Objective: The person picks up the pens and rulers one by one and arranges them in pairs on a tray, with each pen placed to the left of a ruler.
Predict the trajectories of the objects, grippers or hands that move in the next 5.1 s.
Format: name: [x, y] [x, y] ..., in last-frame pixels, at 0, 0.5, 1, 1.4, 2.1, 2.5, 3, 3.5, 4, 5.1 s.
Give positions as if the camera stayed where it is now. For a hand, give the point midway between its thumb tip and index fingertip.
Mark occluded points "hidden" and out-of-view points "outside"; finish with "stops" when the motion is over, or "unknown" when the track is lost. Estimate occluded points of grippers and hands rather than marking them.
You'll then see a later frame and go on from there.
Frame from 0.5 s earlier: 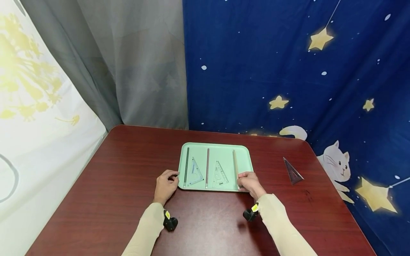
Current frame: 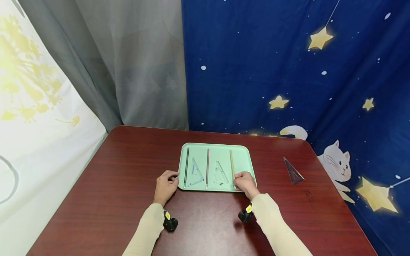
right hand: [231, 181] [230, 182] [230, 181] [236, 179] [250, 178] [258, 179] [270, 178] [277, 177] [287, 176] [291, 176]

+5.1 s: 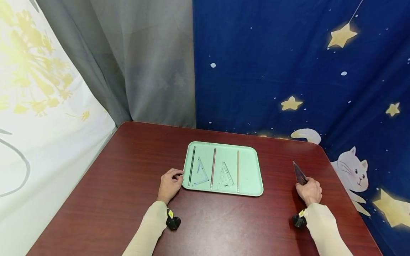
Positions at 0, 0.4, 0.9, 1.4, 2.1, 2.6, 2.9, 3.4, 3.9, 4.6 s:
translucent teal triangle ruler: [300, 176] [296, 178] [288, 182] [282, 187] [272, 182] [259, 179] [253, 179] [250, 180] stops
right hand: [301, 182] [296, 184] [287, 185] [282, 187] [272, 180] [262, 176] [257, 175] [254, 177] [252, 178] [248, 180]

